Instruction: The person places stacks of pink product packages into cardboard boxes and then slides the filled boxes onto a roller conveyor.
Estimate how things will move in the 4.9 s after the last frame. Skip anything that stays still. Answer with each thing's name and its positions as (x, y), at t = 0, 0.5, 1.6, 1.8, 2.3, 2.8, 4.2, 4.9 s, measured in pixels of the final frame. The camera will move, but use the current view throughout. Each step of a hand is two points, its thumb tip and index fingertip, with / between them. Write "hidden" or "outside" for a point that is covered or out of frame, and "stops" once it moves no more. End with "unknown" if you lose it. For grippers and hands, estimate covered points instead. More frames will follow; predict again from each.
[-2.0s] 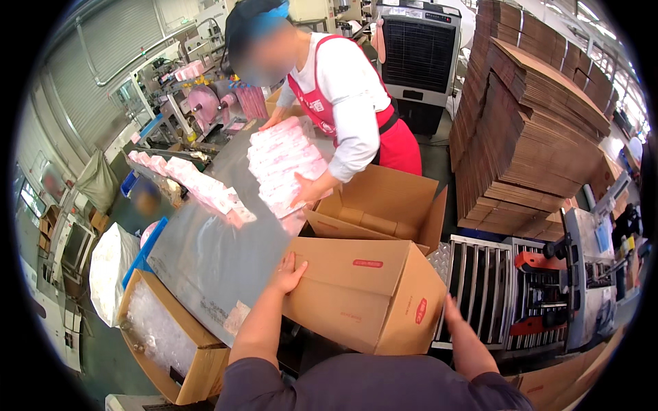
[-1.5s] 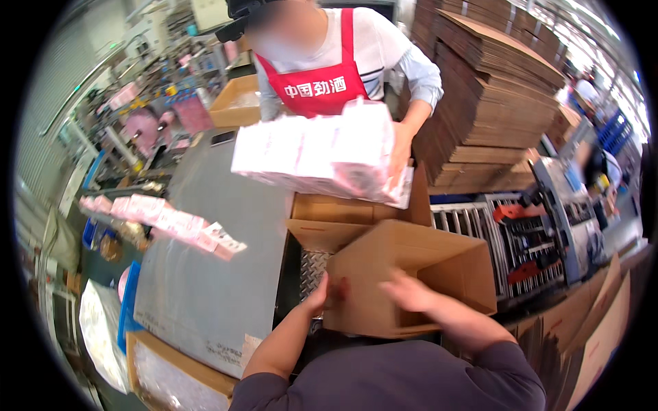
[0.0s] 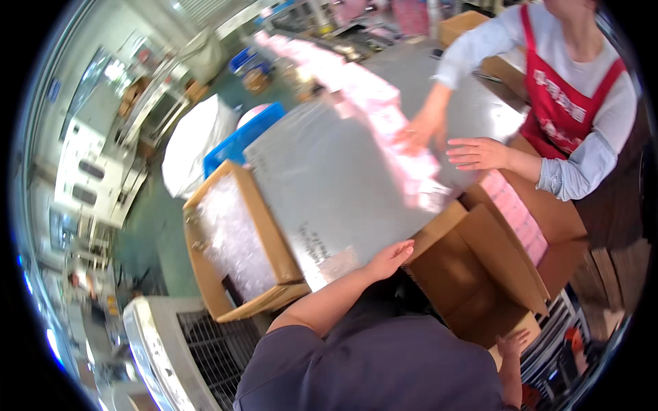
cardboard box: (473, 283) (478, 277) (475, 274) (481, 272) (479, 275) (468, 284) (464, 242) (464, 242)
small clear plastic hook: hidden hidden (244, 260) (247, 262) (292, 227) (484, 313) hidden hidden
pink tissue pack: hidden hidden hidden hidden hidden (383, 101) (352, 96) (405, 145)
pink tissue pack: hidden hidden hidden hidden hidden hidden (299, 58) (363, 112)
left hand: (403, 248)/(406, 242) (265, 269)/(259, 259) (244, 256)/(246, 256) (245, 257)/(247, 258) (286, 226)/(289, 224) (466, 300)/(472, 279) (406, 153)/(403, 134) (397, 161)/(392, 142)
right hand: (498, 338)/(529, 328) (506, 340)/(521, 333) (499, 336)/(527, 325) (501, 339)/(524, 323) (497, 341)/(518, 325) (489, 329)/(509, 327) (425, 202)/(439, 179) (419, 173)/(429, 150)

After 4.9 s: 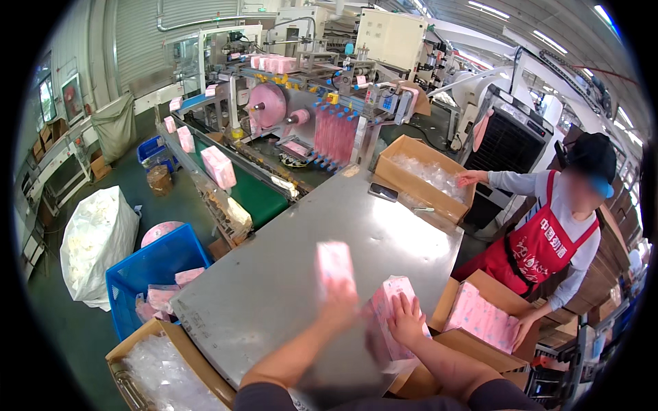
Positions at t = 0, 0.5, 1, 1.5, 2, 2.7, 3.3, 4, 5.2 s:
pink tissue pack: (399, 313) (403, 319) (400, 310) (405, 312) (406, 316) (411, 311) (415, 322) (414, 318) (466, 399)
pink tissue pack: (335, 275) (372, 335) (369, 328) (376, 330) (377, 328) (382, 320) (385, 326) (381, 324) (448, 396)
pink tissue pack: (218, 166) (218, 166) (295, 232) (346, 318) (341, 324) (348, 323) (353, 330) (343, 326) (429, 392)
pink tissue pack: (186, 139) (186, 139) (186, 139) (186, 139) (287, 217) (327, 322) (323, 320) (319, 327) (410, 385)
pink tissue pack: hidden hidden (204, 139) (204, 139) (204, 139) (204, 139) (294, 220) (328, 314) (418, 374)
left hand: (362, 313)/(352, 294) (374, 344)/(367, 318) (332, 249)/(320, 239) (359, 361)/(353, 333) (319, 244)/(307, 235) (318, 347)/(300, 318) (309, 249)/(301, 239) (285, 302)/(291, 298) (394, 403)/(411, 387)
right hand: (390, 321)/(395, 299) (378, 343)/(376, 323) (378, 337)/(375, 317) (380, 345)/(377, 324) (382, 355)/(382, 332) (388, 344)/(386, 320) (415, 323)/(424, 304) (417, 310)/(399, 312) outside/(436, 403)

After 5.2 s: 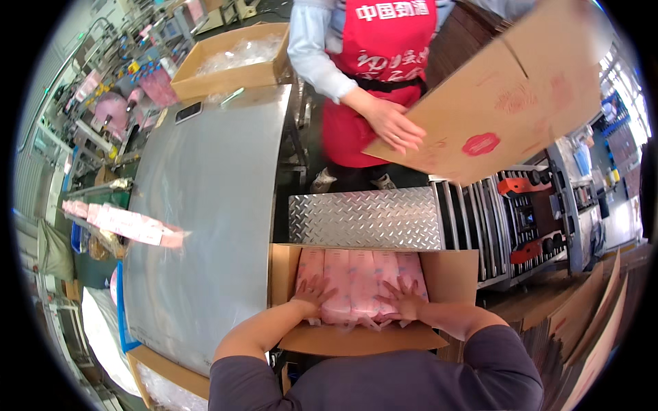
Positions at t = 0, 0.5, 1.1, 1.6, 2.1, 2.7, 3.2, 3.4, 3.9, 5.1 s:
pink tissue pack: (411, 283) (399, 275) hidden hidden hidden hidden hidden hidden hidden hidden
pink tissue pack: (311, 283) (289, 291) hidden hidden hidden hidden hidden hidden hidden hidden
pink tissue pack: (141, 228) (141, 228) (194, 243) (187, 225) (197, 220) (214, 240) (219, 240) (217, 237) (224, 241) (473, 298)
pink tissue pack: hidden (97, 221) (106, 231) (155, 250) (170, 246) (191, 267) (198, 267) (198, 266) (203, 262) (431, 300)
pink tissue pack: hidden (72, 223) (72, 223) (72, 223) (144, 253) (195, 272) (189, 277) (187, 277) (187, 277) (384, 299)
pink tissue pack: hidden hidden (34, 254) (34, 254) (34, 254) (95, 229) (162, 285) (172, 288) (172, 288) (329, 303)
pink tissue pack: hidden hidden hidden (38, 246) (38, 246) (38, 246) (38, 246) (38, 246) (106, 234) (286, 297)
left hand: (324, 316)/(333, 289) (266, 251)/(261, 233) (156, 203)/(148, 197) (153, 206)/(146, 197) (206, 269)/(196, 251) (141, 196)/(133, 194) (194, 323)/(188, 305) (169, 287)/(152, 265) (148, 247)/(145, 241) (285, 271)/(296, 265)
right hand: (384, 320)/(378, 296) (371, 303)/(366, 288) (217, 260)/(209, 225) (202, 251)/(199, 225) (211, 254)/(206, 229) (226, 275)/(220, 249) (224, 278)/(217, 254) (223, 277)/(217, 252) (229, 254)/(226, 220) (455, 270)/(444, 275)

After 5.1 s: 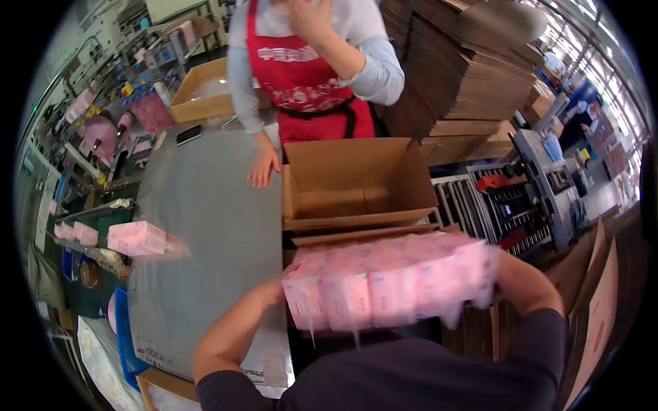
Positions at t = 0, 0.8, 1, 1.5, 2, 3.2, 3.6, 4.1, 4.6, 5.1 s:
cardboard box: (370, 257) (392, 279) (391, 279) (398, 274) (401, 279) (508, 204) (545, 216) (545, 216) hidden hidden
cardboard box: hidden (596, 319) (596, 319) (596, 319) (596, 319) (596, 319) (596, 319) (603, 315) (436, 272) (405, 275)
pink tissue pack: (468, 272) (440, 274) (440, 274) hidden hidden hidden hidden hidden hidden hidden
pink tissue pack: (432, 279) (417, 276) (417, 276) (417, 276) hidden hidden hidden hidden hidden hidden
pink tissue pack: (391, 284) (408, 277) (408, 277) (408, 277) hidden hidden hidden hidden hidden hidden
pink tissue pack: (347, 288) (403, 276) (403, 276) (403, 276) hidden hidden hidden hidden hidden hidden
pink tissue pack: (306, 291) (339, 283) (339, 283) hidden hidden hidden hidden hidden hidden hidden
left hand: (301, 270)/(306, 267) (326, 298)/(308, 272) (316, 294)/(292, 269) (373, 333)/(374, 313) (339, 283)/(319, 268) (408, 299)/(402, 297) (360, 289)/(355, 287) (356, 301)/(350, 278) (321, 315)/(312, 308) (358, 284)/(340, 274)
right hand: (447, 252)/(438, 259) (447, 271)/(451, 247) (472, 262)/(482, 256) (420, 274)/(428, 259) (418, 289)/(428, 272) (489, 230)/(497, 223) (550, 301)/(562, 294) (586, 323)/(587, 336) (533, 240)/(545, 225) (472, 270)/(475, 261)

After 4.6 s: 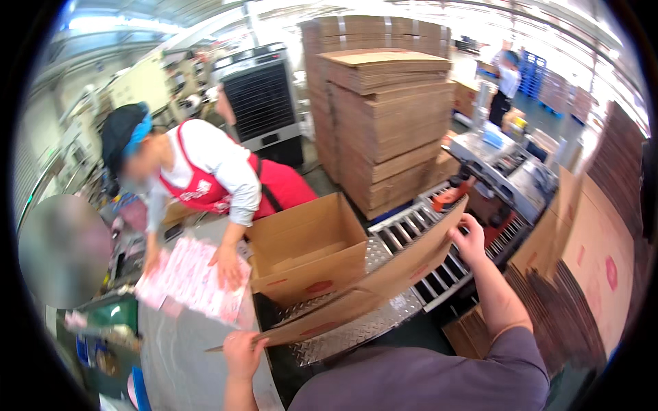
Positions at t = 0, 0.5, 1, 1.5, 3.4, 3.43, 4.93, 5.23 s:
cardboard box: (360, 293) (351, 306) (359, 301) (368, 300) (338, 316) (336, 317) (342, 296) (339, 296)
left hand: (274, 346)/(263, 339) (303, 320)/(289, 316) (352, 322)/(328, 315) (360, 321)/(345, 298) (279, 352)/(282, 353) (274, 355)/(285, 355) outside outside
right hand: (448, 232)/(457, 212) (416, 283)/(413, 273) (396, 310)/(401, 304) (378, 260)/(364, 250) (414, 274)/(420, 282) (412, 275)/(418, 283) (402, 295)/(409, 293) (397, 295)/(405, 295)

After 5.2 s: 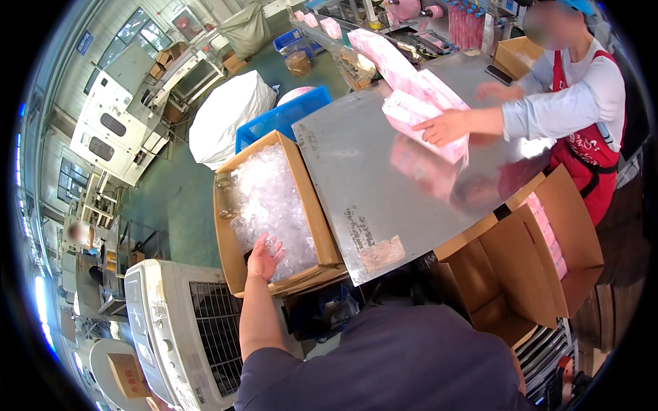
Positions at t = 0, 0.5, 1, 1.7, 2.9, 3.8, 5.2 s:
cardboard box: (502, 283) (497, 285) (482, 287) (485, 292) (499, 267) (505, 244) (505, 244)
small clear plastic hook: (273, 245) (319, 227) (505, 321) hidden hidden hidden hidden
pink tissue pack: hidden hidden hidden (398, 31) (398, 31) (433, 78) (463, 86)
pink tissue pack: hidden hidden hidden hidden outside outside (415, 17)
pink tissue pack: hidden hidden hidden hidden outside outside (402, 51)
left hand: (262, 242)/(265, 234) (312, 226)/(311, 211) (482, 310)/(489, 294) (475, 292)/(478, 283) (260, 117)/(387, 158) (470, 147)/(469, 128) (431, 126)/(426, 117)
right hand: (499, 345)/(496, 352) (499, 341)/(494, 350) (489, 344)/(494, 346) (490, 347)/(495, 346) (448, 266)/(448, 258) (464, 186)/(480, 163) (459, 178)/(469, 160)

